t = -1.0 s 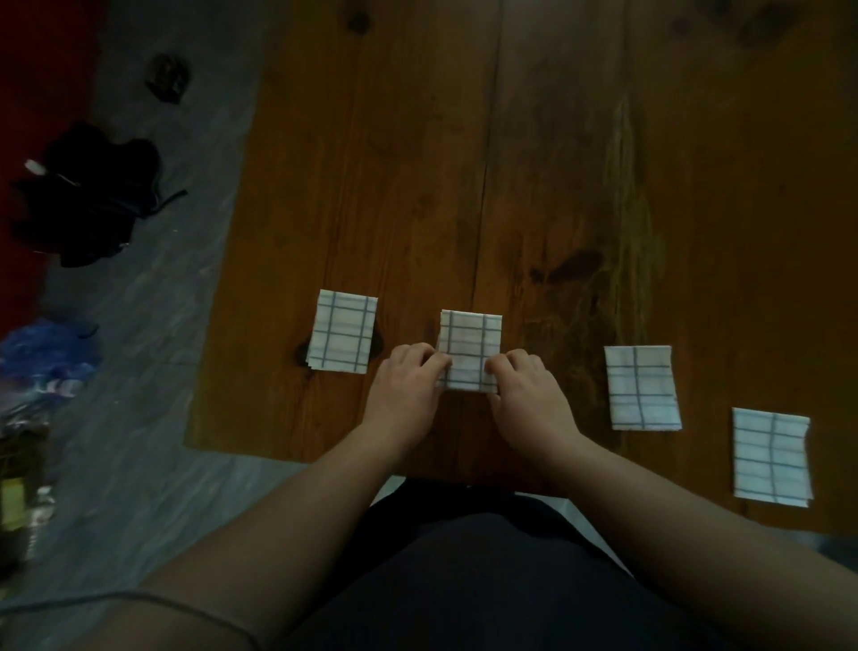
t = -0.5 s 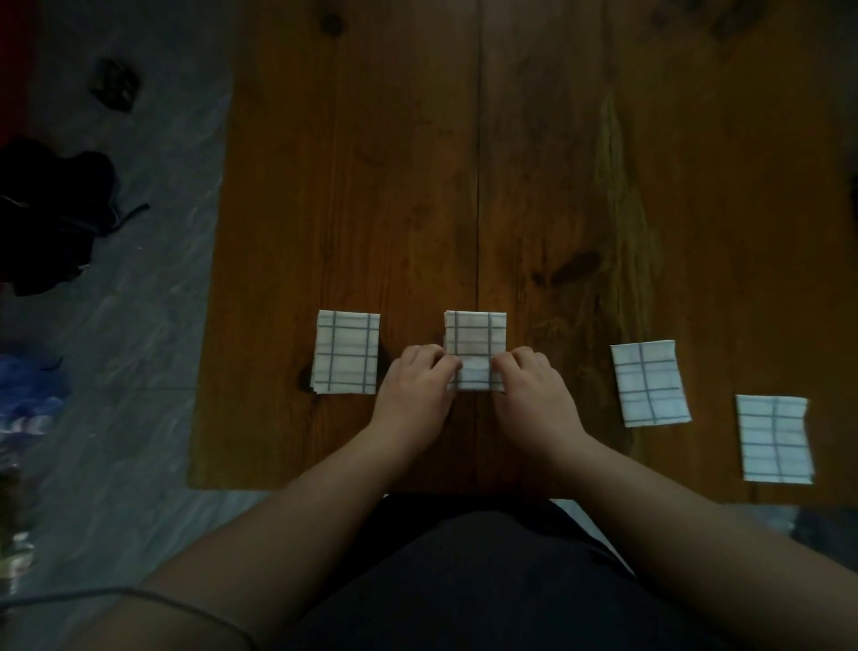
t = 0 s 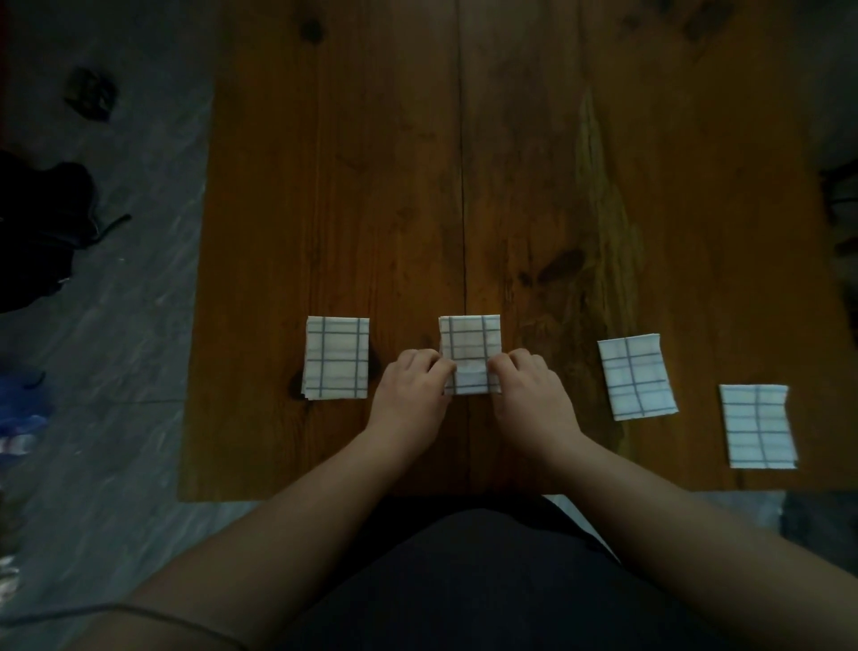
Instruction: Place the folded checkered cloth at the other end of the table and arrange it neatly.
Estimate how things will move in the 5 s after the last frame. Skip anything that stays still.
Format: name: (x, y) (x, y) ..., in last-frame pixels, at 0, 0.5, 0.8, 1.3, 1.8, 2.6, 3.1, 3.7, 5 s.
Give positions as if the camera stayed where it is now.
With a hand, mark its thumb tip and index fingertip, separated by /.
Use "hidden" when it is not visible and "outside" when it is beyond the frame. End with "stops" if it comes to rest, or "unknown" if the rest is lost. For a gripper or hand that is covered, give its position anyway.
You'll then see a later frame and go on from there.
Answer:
folded checkered cloth: (637, 377) (637, 377) (637, 377) (640, 375) (610, 350) stops
folded checkered cloth: (757, 425) (757, 425) (757, 425) (757, 425) (757, 425) (757, 425) (757, 425) (745, 409) (732, 346)
left hand: (451, 389)/(453, 353) (524, 394)/(527, 358) (626, 410)/(622, 374) (630, 419)/(625, 376) (598, 383)/(592, 347) (603, 390)/(598, 348) (733, 434)/(729, 396) (741, 439)/(740, 398) (726, 391)/(722, 343)
right hand: (489, 386)/(489, 358) (568, 395)/(568, 364) (665, 410)/(660, 382) (675, 406)/(663, 378) (637, 380)/(628, 351) (645, 386)/(638, 353) (762, 439)/(764, 408) (776, 443)/(769, 417) (762, 384)/(754, 354)

